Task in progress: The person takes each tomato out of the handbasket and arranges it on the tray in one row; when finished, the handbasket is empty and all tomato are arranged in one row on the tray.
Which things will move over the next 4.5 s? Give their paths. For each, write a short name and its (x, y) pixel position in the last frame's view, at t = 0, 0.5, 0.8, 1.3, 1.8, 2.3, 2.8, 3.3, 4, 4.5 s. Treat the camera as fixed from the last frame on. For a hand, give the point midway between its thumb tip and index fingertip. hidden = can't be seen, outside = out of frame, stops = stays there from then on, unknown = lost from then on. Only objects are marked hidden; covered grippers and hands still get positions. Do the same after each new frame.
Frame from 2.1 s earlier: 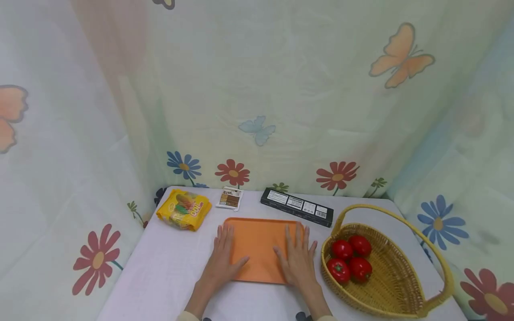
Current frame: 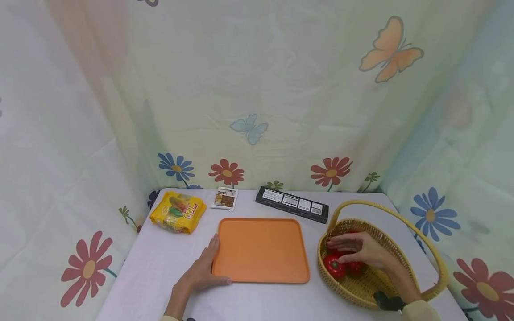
red tomato: (334, 266) (334, 266) (334, 266) (334, 265) (334, 265) (334, 264) (335, 259) (333, 254) (299, 250) (272, 247)
right hand: (344, 249) (345, 260) (344, 262) (345, 263) (345, 264) (344, 262) (347, 258) (345, 251) (308, 244) (282, 242)

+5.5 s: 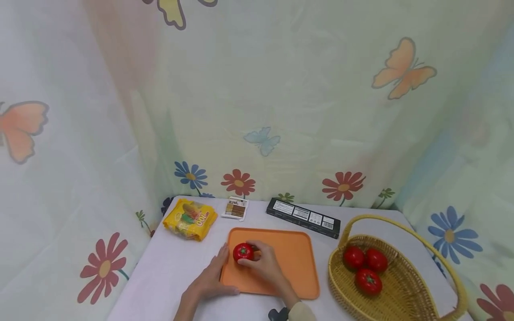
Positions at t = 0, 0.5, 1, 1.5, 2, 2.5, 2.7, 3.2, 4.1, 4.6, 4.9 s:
right hand: (254, 250) (249, 247) (248, 245) (247, 247) (247, 248) (248, 249) (251, 248) (268, 258) (353, 259) (364, 247) (366, 247)

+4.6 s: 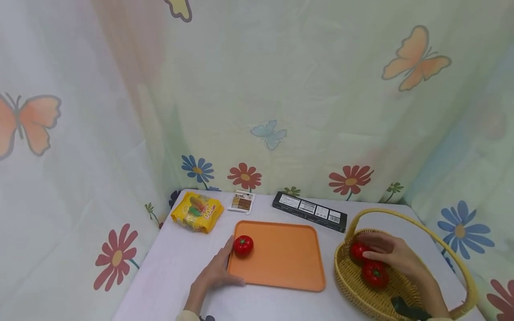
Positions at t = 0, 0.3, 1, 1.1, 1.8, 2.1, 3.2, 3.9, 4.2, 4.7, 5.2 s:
red tomato: (360, 252) (360, 252) (360, 252) (360, 252) (361, 252) (363, 252) (362, 254) (332, 259) (313, 254) (288, 249) (275, 248)
right hand: (371, 242) (372, 242) (373, 245) (372, 245) (369, 250) (370, 250) (368, 252) (337, 258) (319, 253) (296, 250) (283, 248)

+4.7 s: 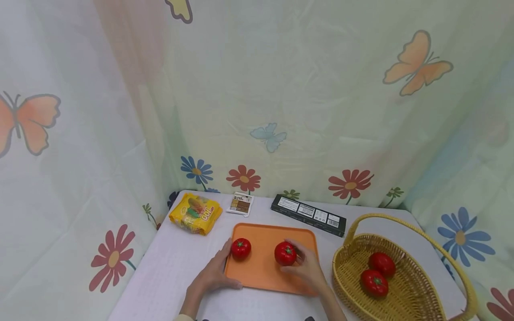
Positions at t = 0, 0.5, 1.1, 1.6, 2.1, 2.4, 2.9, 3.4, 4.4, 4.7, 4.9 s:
red tomato: (286, 253) (273, 252) (266, 251) stops
right hand: (294, 253) (281, 251) (273, 250) (272, 250) (270, 251) (270, 248) (279, 243) (306, 251) (377, 253) (378, 247) (380, 244)

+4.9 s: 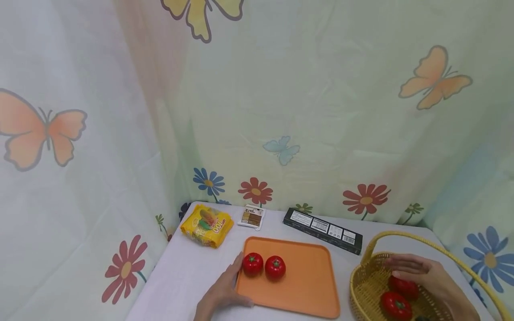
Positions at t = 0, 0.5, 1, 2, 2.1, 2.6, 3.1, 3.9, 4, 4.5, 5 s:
red tomato: (403, 286) (403, 286) (403, 286) (403, 285) (402, 284) (403, 278) (401, 282) (366, 277) (360, 276) (332, 269) (316, 266)
right hand: (401, 263) (407, 261) (402, 270) (403, 280) (404, 280) (406, 272) (407, 278) (372, 270) (366, 268) (336, 260) (325, 256)

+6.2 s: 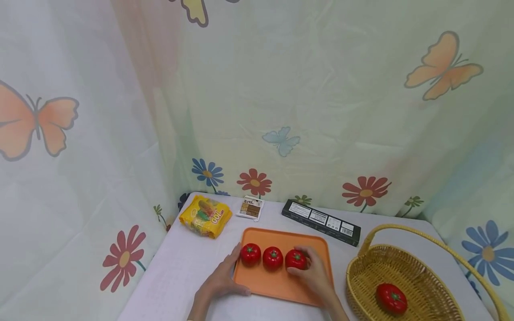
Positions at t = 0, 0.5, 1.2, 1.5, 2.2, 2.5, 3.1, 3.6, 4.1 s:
right hand: (303, 257) (301, 255) (302, 256) (302, 255) (303, 244) (306, 241) (337, 252) (375, 266) (394, 270)

